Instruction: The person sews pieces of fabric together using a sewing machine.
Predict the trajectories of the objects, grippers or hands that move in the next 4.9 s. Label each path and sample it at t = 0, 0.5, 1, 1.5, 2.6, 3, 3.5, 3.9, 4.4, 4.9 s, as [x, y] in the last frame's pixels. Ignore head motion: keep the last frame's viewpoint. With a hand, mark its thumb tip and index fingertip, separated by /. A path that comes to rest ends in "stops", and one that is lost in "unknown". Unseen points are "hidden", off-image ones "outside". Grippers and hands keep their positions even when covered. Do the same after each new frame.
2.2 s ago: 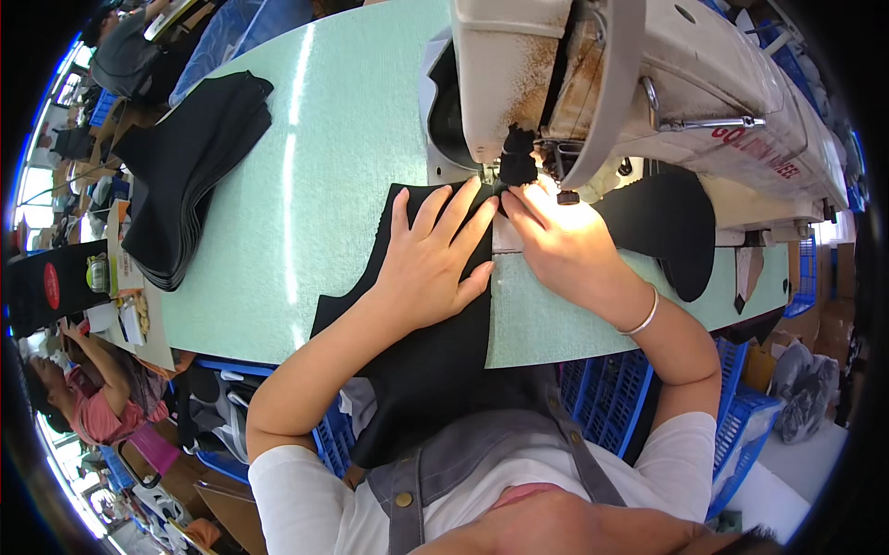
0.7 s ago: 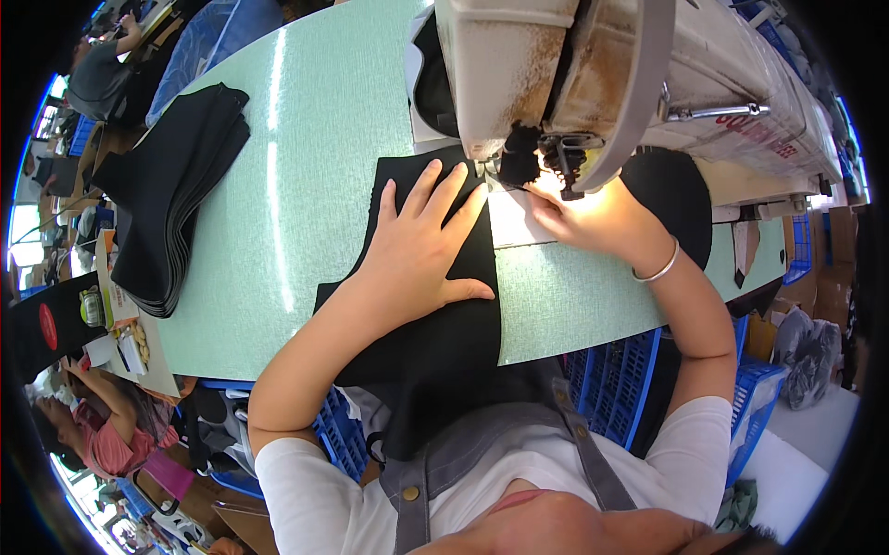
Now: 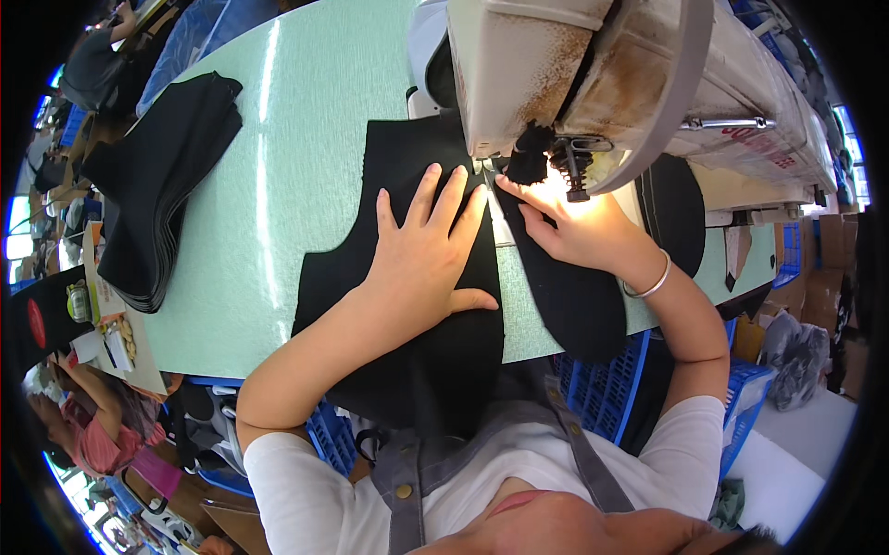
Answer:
black fabric shoe upper: [403, 305] [400, 265] [395, 213] [377, 193] [370, 133] [372, 122] [371, 121] [375, 127] [375, 124] [373, 106]
black oval fabric sole: [572, 284] [548, 282] [542, 260] [521, 228] [509, 193] [503, 183] [498, 180] [505, 180] [503, 180] hidden
left hand: [479, 306]/[478, 195] [466, 309]/[486, 198] [447, 324]/[489, 232] [430, 332]/[450, 324] [437, 244]/[461, 238] [446, 222]/[468, 211] [458, 208]/[464, 202] [465, 208]/[469, 198] [467, 208]/[471, 199] [443, 186]/[455, 168]
right hand: [528, 208]/[495, 177] [528, 214]/[503, 180] [520, 232]/[502, 192] [526, 230]/[503, 194] [528, 201]/[528, 186] [531, 196]/[535, 187] [526, 198]/[510, 178] [527, 195]/[520, 185] [520, 208]/[497, 188] [544, 179]/[539, 165]

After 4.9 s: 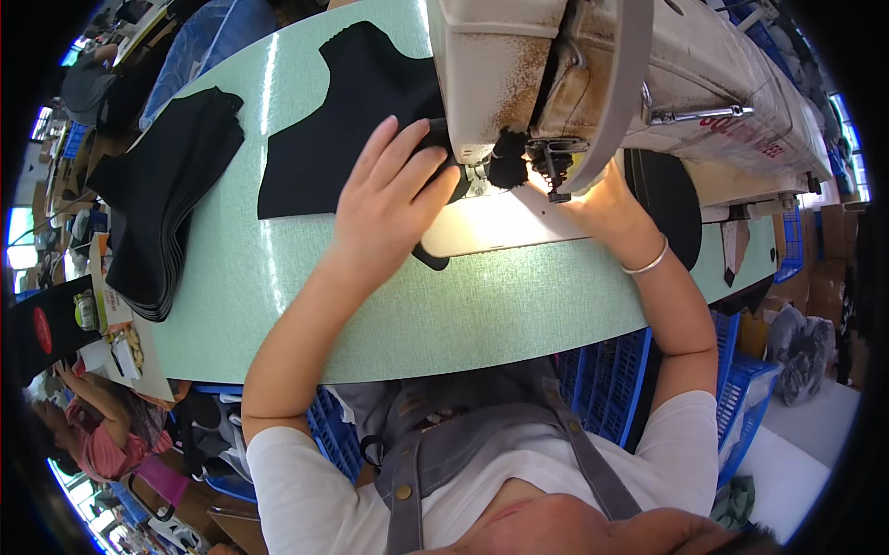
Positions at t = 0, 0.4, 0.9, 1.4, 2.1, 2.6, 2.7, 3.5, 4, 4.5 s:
black fabric shoe upper: [368, 118] [371, 153] [363, 144] [365, 167] [377, 170] [379, 168] [373, 170] [393, 221] stops
left hand: [436, 193]/[447, 174] [447, 224]/[453, 216] [432, 213]/[440, 201] [458, 220]/[461, 213] [459, 223]/[473, 202] [461, 232]/[471, 208] [465, 231]/[471, 208] [500, 40]/[500, 14] [514, 33]/[507, 15] [339, 44]/[339, 27]
right hand: [536, 181]/[530, 168] [511, 199]/[507, 179] [541, 187]/[529, 176] [518, 201]/[497, 191] [512, 212]/[495, 189] [508, 217]/[489, 194] [508, 218]/[489, 195] [577, 119]/[576, 113] [587, 120]/[581, 102] [645, 178]/[636, 164]

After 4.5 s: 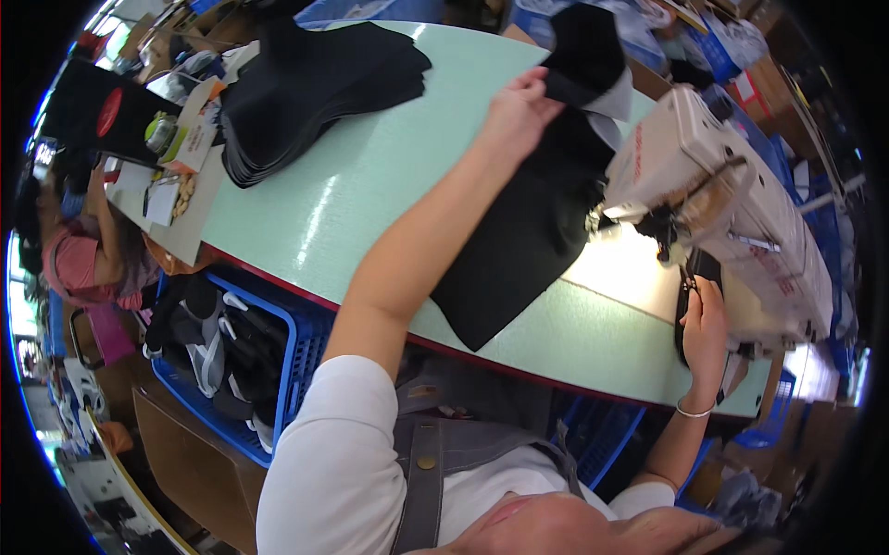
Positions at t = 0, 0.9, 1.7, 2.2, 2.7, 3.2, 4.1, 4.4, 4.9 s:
gray and black sewn bootie: [589, 62] [513, 276] [509, 287] [489, 204] [453, 290] [445, 264] [446, 291] [462, 347] [767, 466]
black thread snips: [689, 282] [593, 227] [624, 273] [676, 279] stops
left hand: [543, 80]/[548, 67] [530, 223]/[536, 193] [528, 227]/[526, 215] [396, 259]/[443, 191] [420, 309]/[439, 269] [403, 322]/[452, 255] [521, 272]/[531, 244] [525, 369]/[542, 349] [498, 357]/[524, 362]
right hand: [696, 293]/[693, 281] [589, 243]/[601, 218] [623, 285]/[633, 264] [566, 355]/[586, 292] [528, 293]/[534, 271] [520, 332]/[507, 314] [442, 410]/[445, 402] [528, 383]/[562, 372] outside/[730, 552]

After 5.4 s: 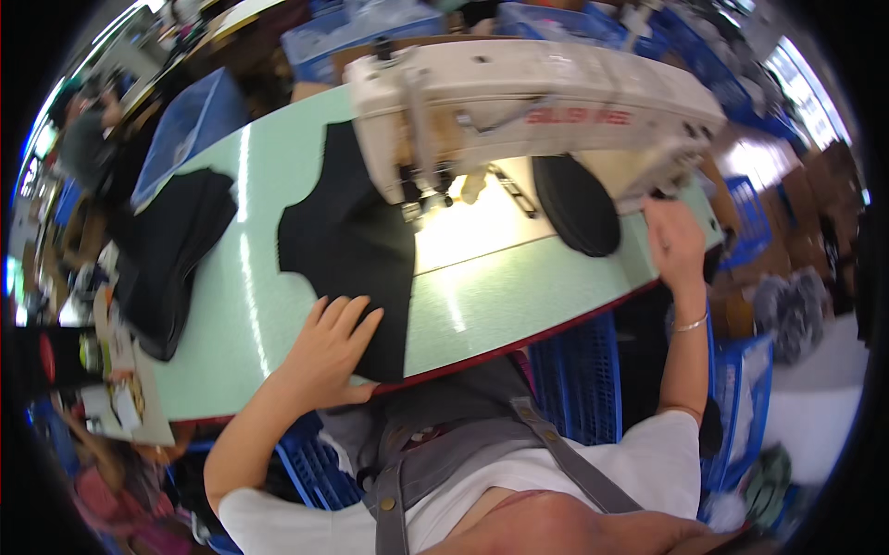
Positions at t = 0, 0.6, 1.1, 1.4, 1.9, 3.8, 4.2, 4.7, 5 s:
black fabric shoe upper: [354, 243] [345, 223] [350, 210] [354, 202] [362, 208] [372, 216] stops
left hand: [368, 385]/[376, 315] [371, 300]/[386, 278] [371, 281]/[390, 257] [388, 263]/[392, 255] [389, 270]/[406, 241] [407, 280]/[416, 259] [403, 273]/[415, 245] [401, 282]/[419, 254] [404, 288]/[419, 255]
right hand: [651, 219]/[646, 204] [473, 189]/[462, 179] [467, 216]/[445, 229] [469, 209]/[457, 208] [447, 237]/[445, 229] [455, 261]/[444, 244] [451, 252]/[438, 231] [450, 257]/[444, 241] [452, 263]/[438, 241]

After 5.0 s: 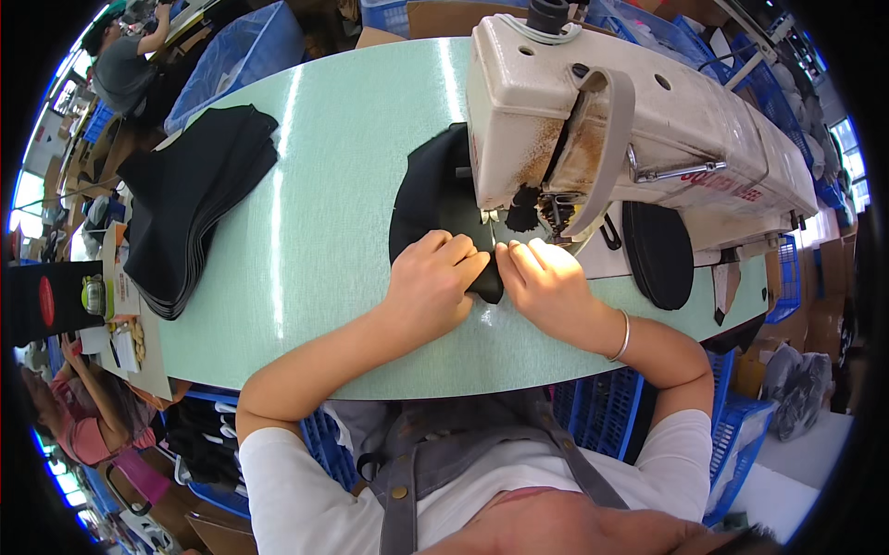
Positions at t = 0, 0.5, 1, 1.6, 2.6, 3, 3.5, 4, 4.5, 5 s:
black fabric shoe upper: [438, 201] [437, 182] [431, 171] [428, 167] [436, 170] [438, 165] [430, 161] [429, 151] [417, 177] [415, 181]
black oval fabric sole: [511, 236] [510, 230] [513, 222] [509, 227] [513, 235] [502, 230] [500, 221] [499, 225] stops
left hand: [455, 288]/[482, 257] [450, 271]/[478, 253] [457, 255]/[475, 239] [465, 253]/[480, 244] [464, 249]/[475, 242] [466, 240]/[474, 233] [456, 237]/[470, 226] [433, 216]/[447, 205] [441, 266]/[471, 235] [448, 267]/[472, 236]
right hand: [514, 272]/[506, 246] [515, 276]/[503, 247] [535, 247]/[527, 225] [522, 252]/[507, 228] [524, 271]/[507, 251] [510, 271]/[489, 245] [514, 257]/[493, 234] [516, 254]/[494, 238] [516, 240]/[527, 227] [518, 240]/[514, 225]

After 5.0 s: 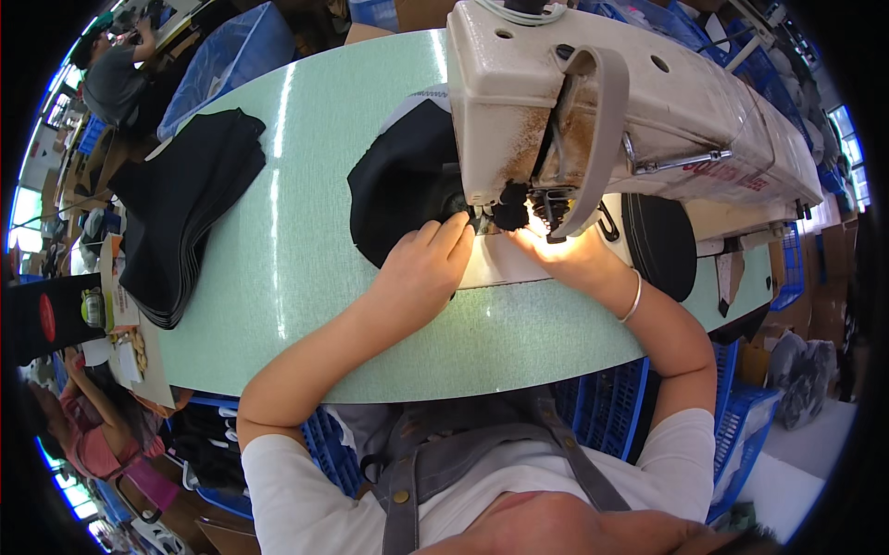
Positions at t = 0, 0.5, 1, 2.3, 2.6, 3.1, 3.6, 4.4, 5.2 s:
black fabric shoe upper: [407, 178] [410, 172] [416, 179] [424, 177] [424, 174] [426, 161] [427, 141] [446, 136] [446, 136]
black fabric panel with gray backing: [178, 191] [178, 191] [178, 191] [178, 191] [178, 191] [178, 191] [178, 191] [178, 191] [144, 178]
left hand: [444, 265]/[467, 232] [435, 265]/[468, 233] [432, 269]/[454, 246] [449, 264]/[467, 254] [450, 262]/[472, 250] [453, 250]/[469, 235] [446, 229]/[463, 213] [326, 201]/[324, 183] [142, 203]/[145, 206]
right hand: [516, 234]/[511, 219] [531, 228]/[519, 208] [527, 243]/[526, 222] [528, 249]/[517, 235] [528, 260]/[507, 242] [529, 249]/[503, 227] [526, 225]/[505, 207] [585, 236]/[573, 218] [645, 181]/[651, 177]

